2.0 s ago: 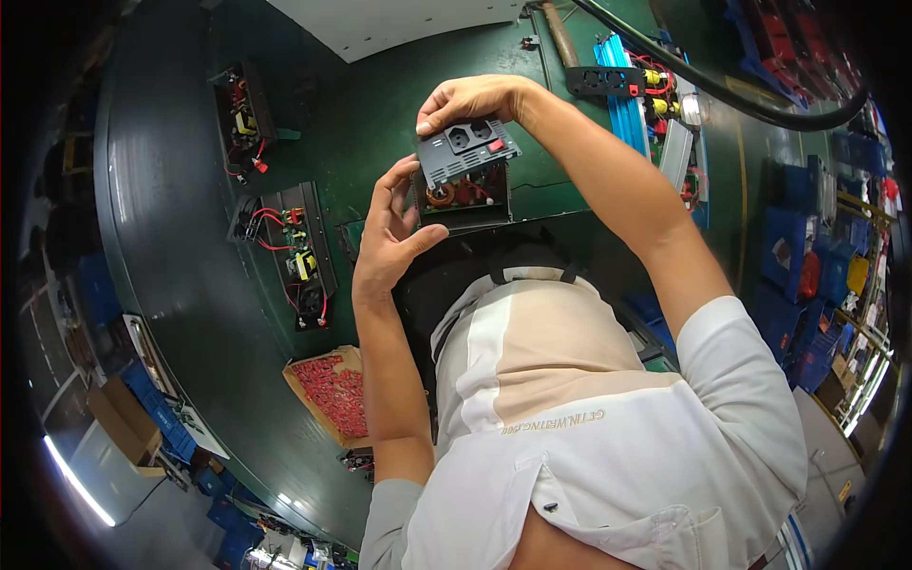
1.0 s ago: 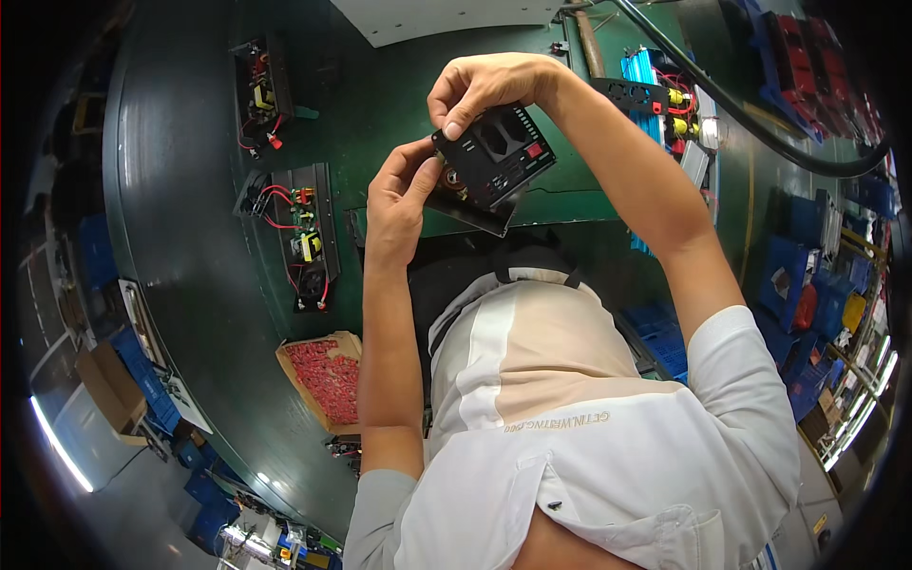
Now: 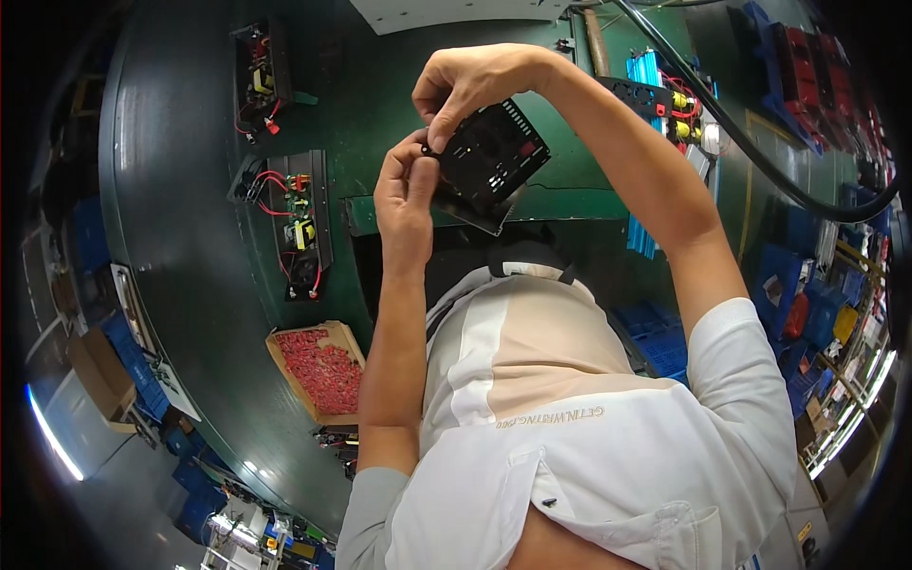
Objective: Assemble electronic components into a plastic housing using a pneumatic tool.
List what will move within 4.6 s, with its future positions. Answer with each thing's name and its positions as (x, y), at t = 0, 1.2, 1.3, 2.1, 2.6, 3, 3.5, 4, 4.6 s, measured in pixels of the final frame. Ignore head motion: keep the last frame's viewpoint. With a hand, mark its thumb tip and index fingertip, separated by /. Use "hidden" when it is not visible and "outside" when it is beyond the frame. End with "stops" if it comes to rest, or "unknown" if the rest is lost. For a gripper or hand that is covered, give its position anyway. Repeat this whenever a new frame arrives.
black end panel with sockets and red switch: (487, 152) (476, 152) (477, 154) (499, 152) (501, 150) (514, 147) (517, 140) (515, 163) (520, 157)
black inverter housing: (473, 201) (478, 201) (479, 203) (502, 200) (507, 193) (514, 186) (517, 173) (505, 185) (492, 167)
left hand: (433, 156)/(431, 146) (387, 153)/(440, 123) (399, 155)/(440, 122) (510, 233)/(466, 123) (512, 209)/(483, 120) (524, 198)/(490, 118) (529, 181)/(483, 106) (516, 195)/(476, 126) (522, 205)/(469, 121)
right hand: (432, 147)/(454, 129) (468, 121)/(459, 121) (468, 120)/(465, 122) (498, 134)/(514, 120) (510, 126)/(533, 122) (517, 123)/(533, 106) (549, 125)/(556, 94) (546, 146)/(524, 110) (552, 148)/(538, 113)

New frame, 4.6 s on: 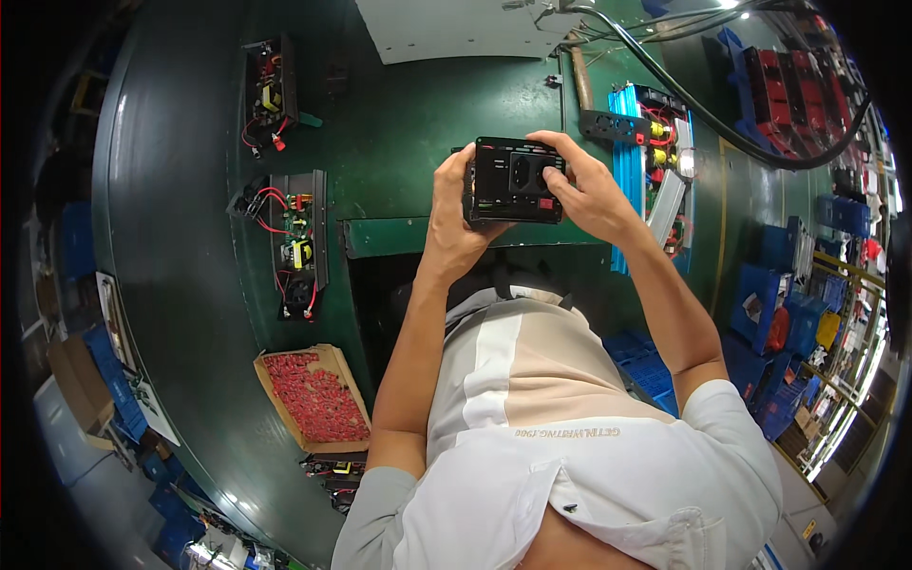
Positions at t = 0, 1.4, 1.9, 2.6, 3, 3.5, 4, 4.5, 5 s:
black end panel with sockets and red switch: (517, 181) (503, 177) (510, 178) (505, 172) (508, 170) (498, 165) (476, 160) stops
black inverter housing: (492, 190) (492, 193) (489, 188) (492, 185) (498, 183) (492, 178) (471, 173) stops
left hand: (518, 226)/(472, 147) (513, 211)/(458, 147) (521, 217)/(457, 152) (523, 206)/(462, 142) (511, 192)/(464, 144) (505, 187)/(453, 141) (486, 177)/(434, 139) (491, 180)/(434, 138) (484, 178)/(434, 137)
right hand: (546, 172)/(534, 140) (497, 148)/(516, 145) (510, 152)/(525, 149) (501, 137)/(515, 139) (503, 133)/(519, 137) (490, 129)/(506, 131) (463, 127)/(481, 126) (467, 128)/(482, 126) (473, 120)/(479, 118)

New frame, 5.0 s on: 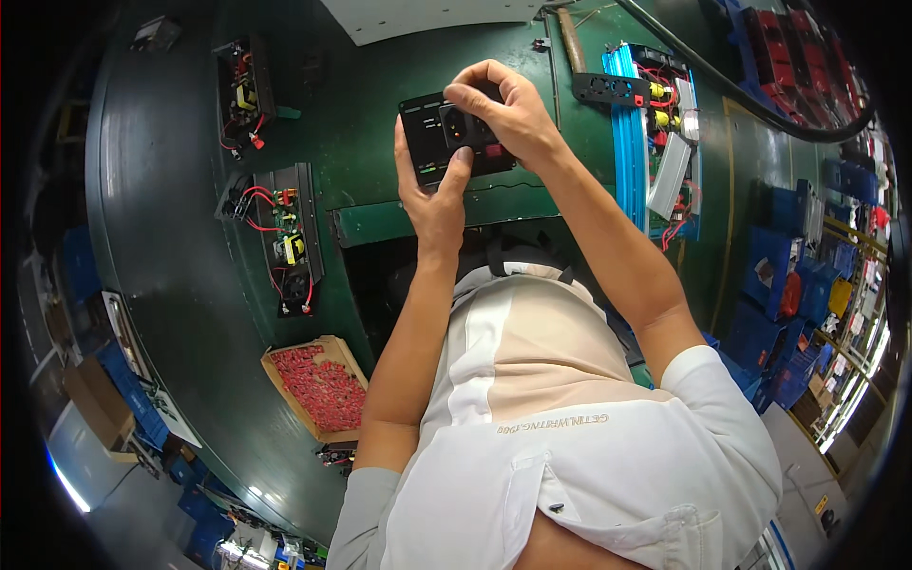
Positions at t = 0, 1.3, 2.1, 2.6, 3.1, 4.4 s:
pneumatic screwdriver: hidden hidden outside outside (743, 113) (734, 130)
right hand: (448, 95)/(456, 91) (448, 95)/(447, 114) unknown

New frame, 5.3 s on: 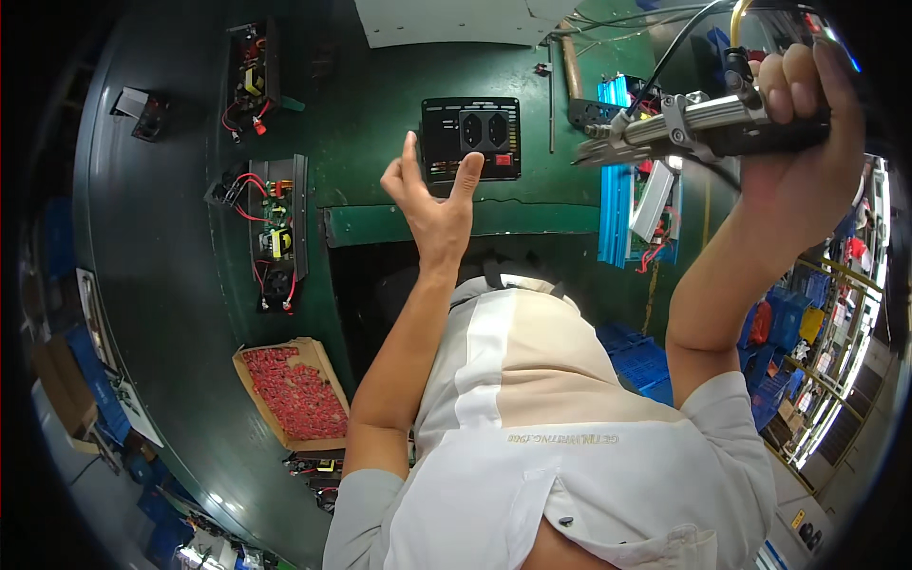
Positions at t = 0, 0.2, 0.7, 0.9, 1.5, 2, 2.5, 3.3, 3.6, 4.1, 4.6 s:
black inverter housing: (456, 148) (450, 151) (442, 152) (442, 151) (443, 146) (441, 147) (439, 147) (438, 138) (438, 139) (432, 152) (427, 155)
pneumatic screwdriver: (748, 123) (739, 113) (650, 78) (629, 79) (605, 75) (598, 75) (589, 79) (576, 98) (580, 96) (542, 104) (492, 133)
left hand: (472, 156)/(410, 134) (452, 164)/(414, 156) (458, 164)/(428, 155) (455, 163)/(427, 154) (455, 163)/(427, 155) (455, 164)/(427, 154) (456, 162)/(427, 154) (460, 158)/(451, 154) (463, 156)/(453, 153) (461, 161)/(465, 169) (465, 162)/(494, 194)
right hand: (829, 74)/(820, 60) (824, 65)/(822, 58) outside outside outside outside outside outside outside outside (418, 45)/(432, 18)

